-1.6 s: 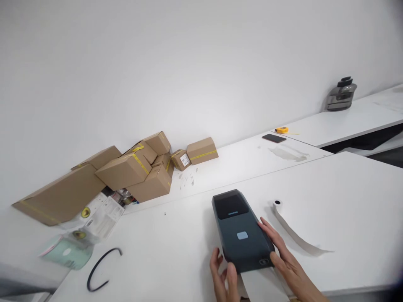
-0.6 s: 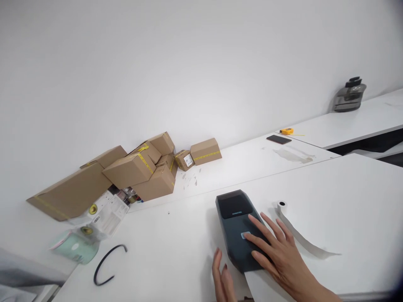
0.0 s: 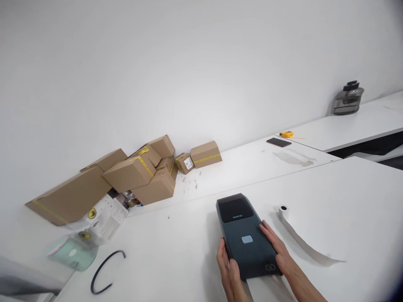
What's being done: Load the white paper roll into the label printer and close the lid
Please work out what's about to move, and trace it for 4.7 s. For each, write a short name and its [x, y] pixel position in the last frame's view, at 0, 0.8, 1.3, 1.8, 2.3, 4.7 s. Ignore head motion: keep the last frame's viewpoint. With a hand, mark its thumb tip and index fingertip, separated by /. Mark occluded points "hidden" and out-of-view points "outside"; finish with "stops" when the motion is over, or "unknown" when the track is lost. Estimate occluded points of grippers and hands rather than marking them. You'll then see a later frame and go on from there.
dark teal label printer: [246, 236] [240, 221] stops
large white paper roll: hidden [239, 224] [239, 224] [240, 224] [260, 196] [256, 198]
small white paper roll: [283, 212] [283, 212] [283, 212] [283, 212] hidden [240, 222]
left hand: [227, 256]/[221, 240] [223, 217]/[222, 212] [223, 218]/[219, 210] [222, 218]/[216, 207] [223, 217]/[216, 208] [229, 231]/[231, 217]
right hand: [272, 253]/[259, 225] [217, 152]/[219, 164] [231, 207]/[230, 207] [242, 237]/[230, 222] [269, 204]/[246, 185] [230, 223]/[228, 220]

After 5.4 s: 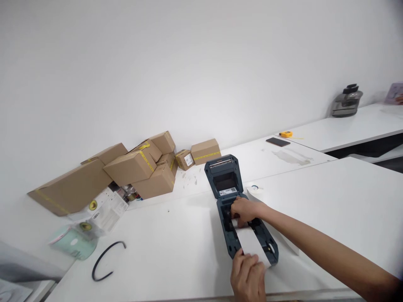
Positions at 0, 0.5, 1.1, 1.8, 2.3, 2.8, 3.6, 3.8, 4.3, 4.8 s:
dark teal label printer: [238, 214] [238, 213] [244, 220] [244, 227] [245, 228] [244, 227] [242, 225] [244, 225] [241, 218] [240, 215]
left hand: [257, 267]/[267, 265] [258, 274]/[266, 267] [253, 272]/[264, 270] [236, 258]/[223, 239] [235, 241]/[223, 231] [255, 266]/[263, 285] [225, 252]/[221, 238] [224, 250]/[221, 236] [217, 206]/[216, 202] [227, 209]/[220, 203]
right hand: [240, 227]/[235, 222] [226, 162]/[222, 158] [257, 214]/[249, 199] [264, 229]/[262, 215] [267, 231]/[263, 216] unknown

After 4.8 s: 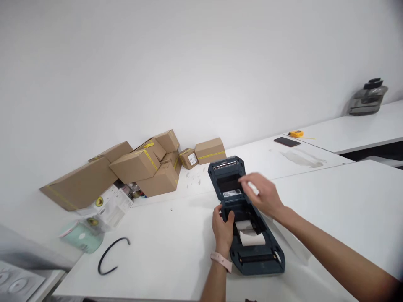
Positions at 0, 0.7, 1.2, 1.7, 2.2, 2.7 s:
large white paper roll: [261, 194] [261, 194] [261, 194] [261, 194] [251, 205] [238, 218]
small white paper roll: [244, 226] [243, 220] [265, 214] [291, 206] stops
right hand: [241, 182]/[236, 181] [244, 229]/[239, 224] unknown

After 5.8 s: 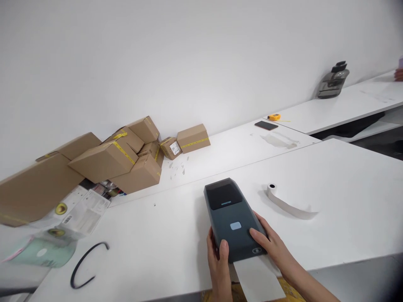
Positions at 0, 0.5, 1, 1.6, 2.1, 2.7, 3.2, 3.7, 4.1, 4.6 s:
dark teal label printer: [234, 220] [233, 221] [233, 221] [233, 221] [233, 220] [226, 208] stops
large white paper roll: hidden hidden hidden hidden hidden [228, 211] [228, 211] [227, 208] [235, 205] [252, 189]
left hand: [220, 237]/[213, 227] [229, 275]/[227, 268] [256, 285]/[262, 290] [222, 256]/[207, 236] [217, 251]/[206, 233] [210, 203]/[207, 197] [211, 203]/[206, 198] [210, 203]/[201, 194] stops
right hand: [252, 225]/[248, 210] [261, 232]/[255, 209] [257, 240]/[246, 222] [241, 245]/[233, 229] [261, 239]/[250, 213] [218, 145]/[211, 148] [222, 188]/[217, 186] [231, 221]/[218, 205] [250, 218]/[226, 198] [264, 195]/[248, 183]

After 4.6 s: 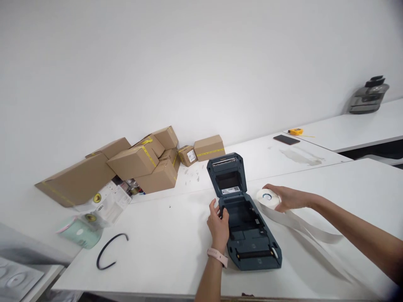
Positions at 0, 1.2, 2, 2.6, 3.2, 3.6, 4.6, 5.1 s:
dark teal label printer: [242, 215] [241, 215] [241, 215] [240, 213] [240, 213] [240, 213] [246, 228] [247, 229]
small white paper roll: hidden [248, 218] [243, 218] [241, 218] [243, 225] [243, 225] hidden hidden
left hand: [224, 209]/[217, 200] [225, 209]/[221, 202] [229, 209]/[221, 200] [245, 234]/[241, 224] [250, 262]/[260, 266] [261, 277]/[273, 278] [247, 276]/[236, 255] [234, 243]/[223, 229]
right hand: [280, 209]/[264, 195] [255, 223]/[252, 216] unknown

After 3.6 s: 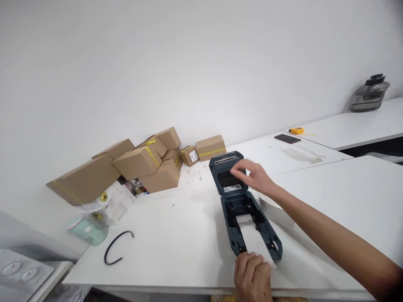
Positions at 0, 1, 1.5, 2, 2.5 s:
dark teal label printer: [242, 210] [248, 223] stops
left hand: [262, 267]/[273, 268] [249, 266]/[238, 248] [236, 236]/[226, 224] unknown
right hand: [232, 174]/[229, 175] [265, 227]/[267, 213] [266, 229]/[267, 213] [276, 248]/[260, 231] [258, 240]/[249, 228]

